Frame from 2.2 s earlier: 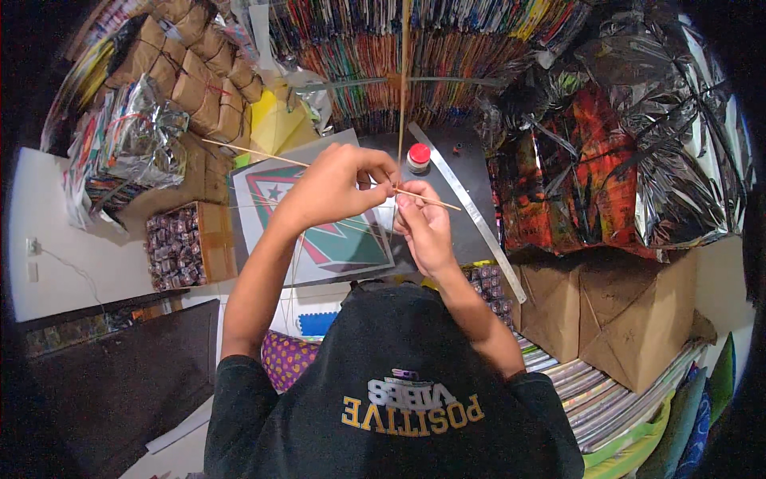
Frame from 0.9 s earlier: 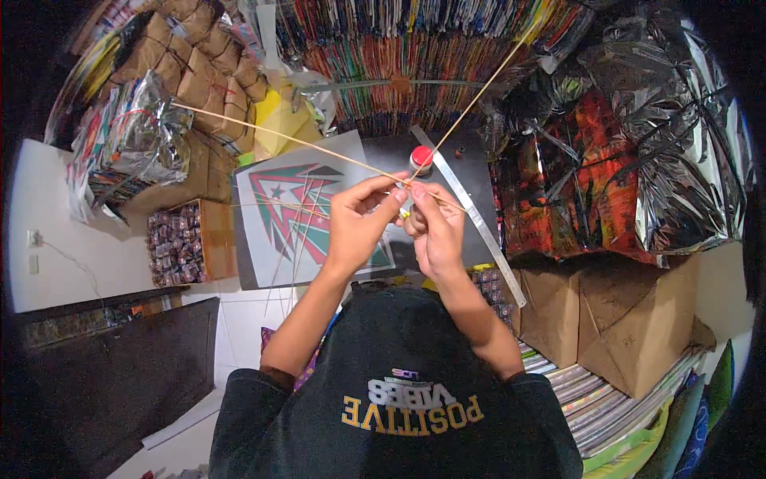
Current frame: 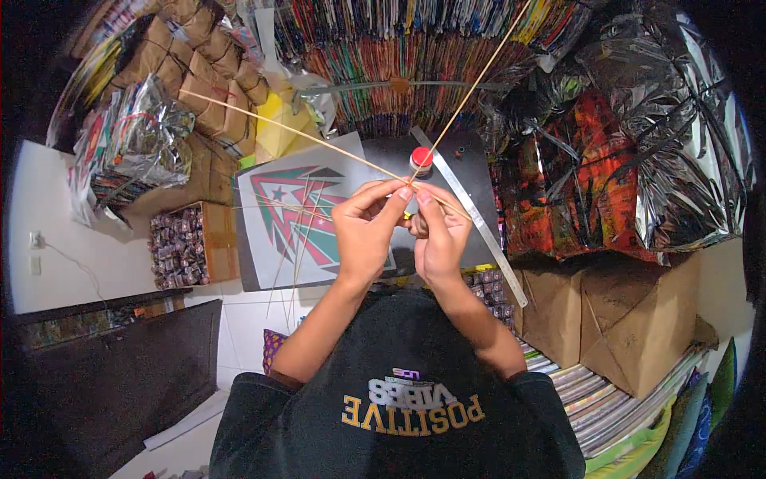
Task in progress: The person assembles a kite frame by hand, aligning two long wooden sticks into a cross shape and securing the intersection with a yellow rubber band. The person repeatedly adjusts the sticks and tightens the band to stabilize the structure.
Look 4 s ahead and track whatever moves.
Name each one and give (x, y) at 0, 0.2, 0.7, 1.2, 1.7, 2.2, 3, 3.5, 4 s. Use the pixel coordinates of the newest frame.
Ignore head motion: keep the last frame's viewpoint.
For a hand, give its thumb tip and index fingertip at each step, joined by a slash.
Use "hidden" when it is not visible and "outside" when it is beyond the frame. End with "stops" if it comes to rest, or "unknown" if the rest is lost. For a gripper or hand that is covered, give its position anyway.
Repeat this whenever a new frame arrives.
crossed wooden sticks (kite frame): (409, 183) (410, 184) (415, 185) (416, 185) (413, 186) (413, 187) (403, 202) (424, 233) (391, 219)
left hand: (405, 192)/(406, 180) (407, 194)/(408, 183) (410, 193)/(413, 181) (410, 194)/(415, 183) (409, 195)/(414, 188) (408, 196)/(411, 188) (396, 200)/(400, 198) (419, 235)/(421, 233) (390, 225)/(392, 221)
right hand: (424, 196)/(414, 186) (427, 195)/(417, 185) (434, 196)/(419, 185) (440, 196)/(422, 185) (436, 204)/(421, 189) (437, 203)/(420, 190) (417, 202)/(408, 198) (425, 205)/(421, 196) (465, 212)/(466, 192)

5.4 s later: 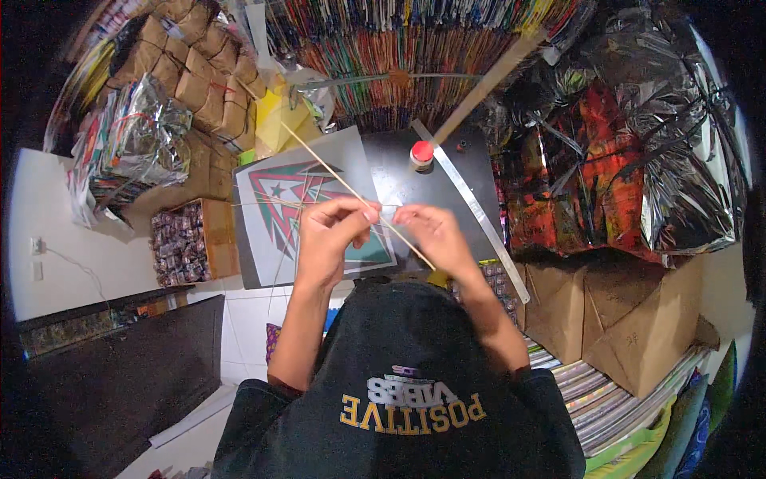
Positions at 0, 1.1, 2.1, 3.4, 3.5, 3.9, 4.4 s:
crossed wooden sticks (kite frame): (378, 216) (396, 236) (360, 187) (388, 255) (379, 259) (372, 253) (371, 188)
left hand: (371, 212)/(375, 209) (395, 239)/(398, 231) (356, 191)/(358, 185) (381, 256)/(382, 251) (376, 262)/(377, 257) (365, 253)/(367, 249) (367, 193)/(369, 191)
right hand: (403, 220)/(395, 220) (452, 237)/(448, 229) (401, 260)/(403, 259) (431, 230)/(425, 239) (437, 232)/(431, 242) (436, 253)/(429, 253) (396, 264)/(396, 266)

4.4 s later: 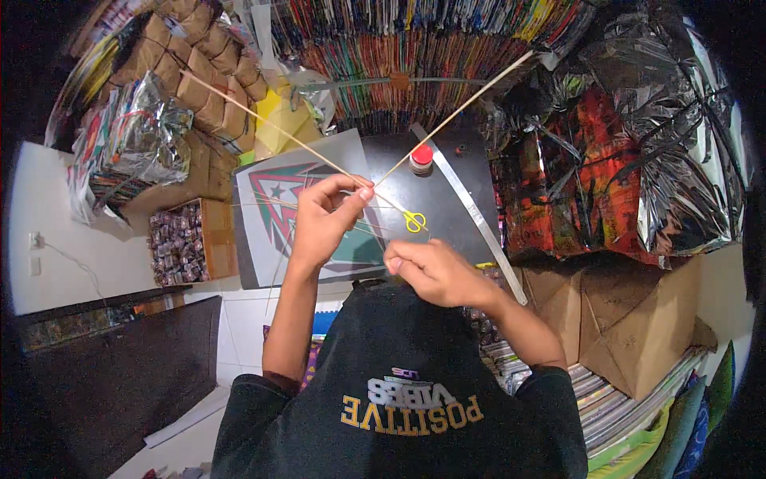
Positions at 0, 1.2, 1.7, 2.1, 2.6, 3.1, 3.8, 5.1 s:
crossed wooden sticks (kite frame): (372, 188) (389, 245) (382, 250) (383, 196) (386, 206) (383, 247) (378, 188) (383, 229)
left hand: (368, 193)/(369, 191) (382, 242)/(384, 237) (375, 255)/(381, 247) (378, 200)/(380, 198) (381, 208)/(382, 204) (379, 249)/(383, 245) (375, 192)/(376, 187) (377, 227)/(381, 223)
right hand: (395, 263)/(396, 266) (427, 193)/(420, 200) (420, 241)/(424, 253) (404, 228)/(399, 236) (423, 212)/(416, 214) (420, 226)/(419, 241) (407, 218)/(399, 225) (405, 259)/(402, 257)

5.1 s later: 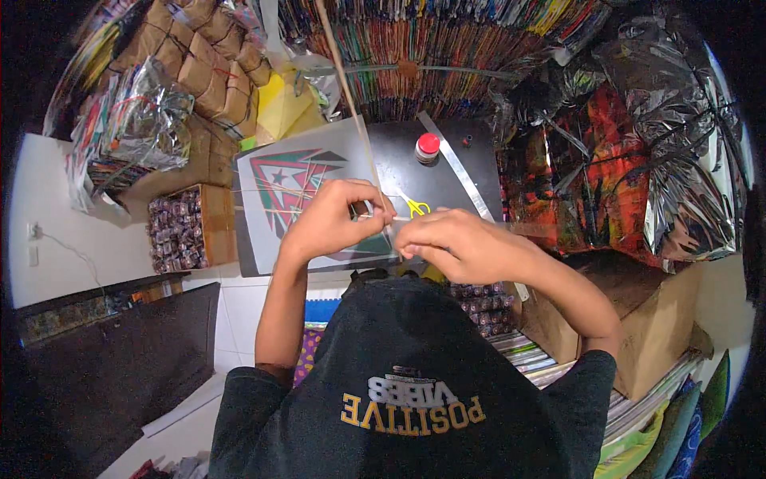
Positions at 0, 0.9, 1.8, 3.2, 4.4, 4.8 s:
crossed wooden sticks (kite frame): (390, 219) (402, 232) (396, 169) (388, 175) (354, 163) (376, 174)
left hand: (384, 217)/(389, 213) (399, 232)/(402, 222) (387, 172)/(395, 165) (381, 181)/(380, 166) (352, 162)/(354, 158) (373, 176)/(374, 171)
right hand: (414, 251)/(410, 248) (448, 188)/(439, 199) (413, 215)/(402, 214) (392, 184)/(394, 182) (407, 199)/(412, 194) (408, 185)/(418, 165)

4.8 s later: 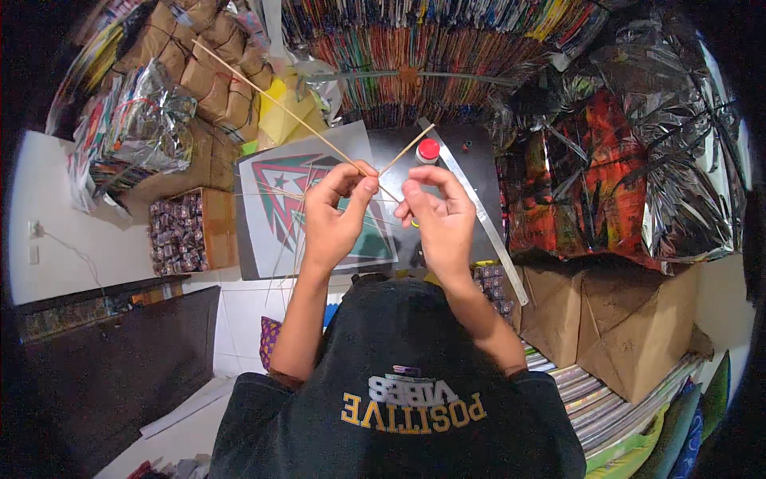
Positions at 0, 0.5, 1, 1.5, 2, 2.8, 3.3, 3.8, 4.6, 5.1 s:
crossed wooden sticks (kite frame): (376, 178) (393, 193) (389, 199) (387, 203) (383, 196) (378, 195) (376, 203) (378, 206) (380, 188) (377, 189)
left hand: (373, 180)/(374, 175) (388, 197)/(387, 192) (386, 200)/(387, 197) (387, 206)/(391, 203) (381, 205)/(392, 190) (378, 203)/(387, 192) (377, 209)/(388, 195) (378, 213)/(390, 193) (381, 196)/(392, 184) (378, 198)/(391, 190)
right hand: (407, 189)/(417, 170) (404, 196)/(419, 155) (396, 208)/(403, 173) (390, 214)/(400, 184) (384, 211)/(396, 193) (394, 197)/(408, 185) (387, 206)/(398, 185) (384, 221)/(396, 190) (397, 199)/(410, 192) (405, 187)/(422, 180)

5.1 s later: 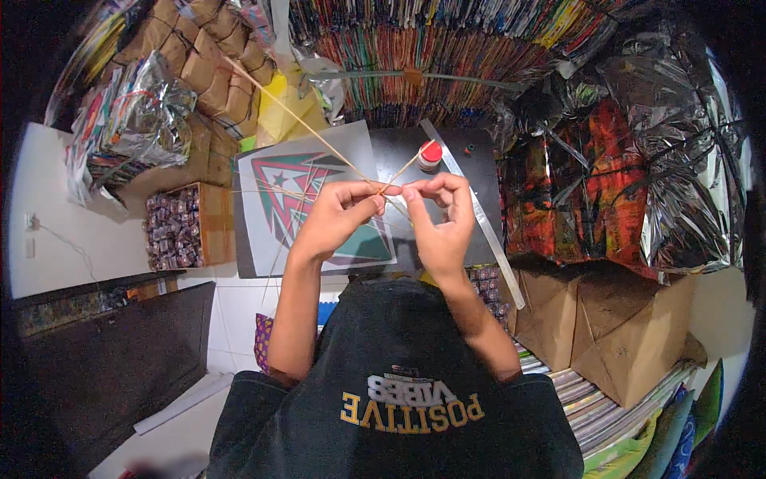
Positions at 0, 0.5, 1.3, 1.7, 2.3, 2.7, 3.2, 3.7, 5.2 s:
crossed wooden sticks (kite frame): (381, 192) (383, 200) (395, 211) (400, 201) (403, 204) (406, 191) (406, 199) (406, 219) (396, 248)
left hand: (382, 202)/(395, 193) (385, 209)/(397, 205) (396, 222)/(404, 220) (397, 207)/(400, 204) (397, 209)/(400, 203) (401, 195)/(397, 184) (403, 198)/(405, 202) (407, 217)/(410, 218) (398, 238)/(401, 231)
right hand: (410, 191)/(427, 185) (431, 183)/(450, 176) (419, 188)/(414, 180) (418, 200)/(423, 194) (415, 193)/(418, 184) (413, 190)/(419, 192) (416, 198)/(413, 196) (429, 221)/(425, 214) (401, 264)/(395, 264)

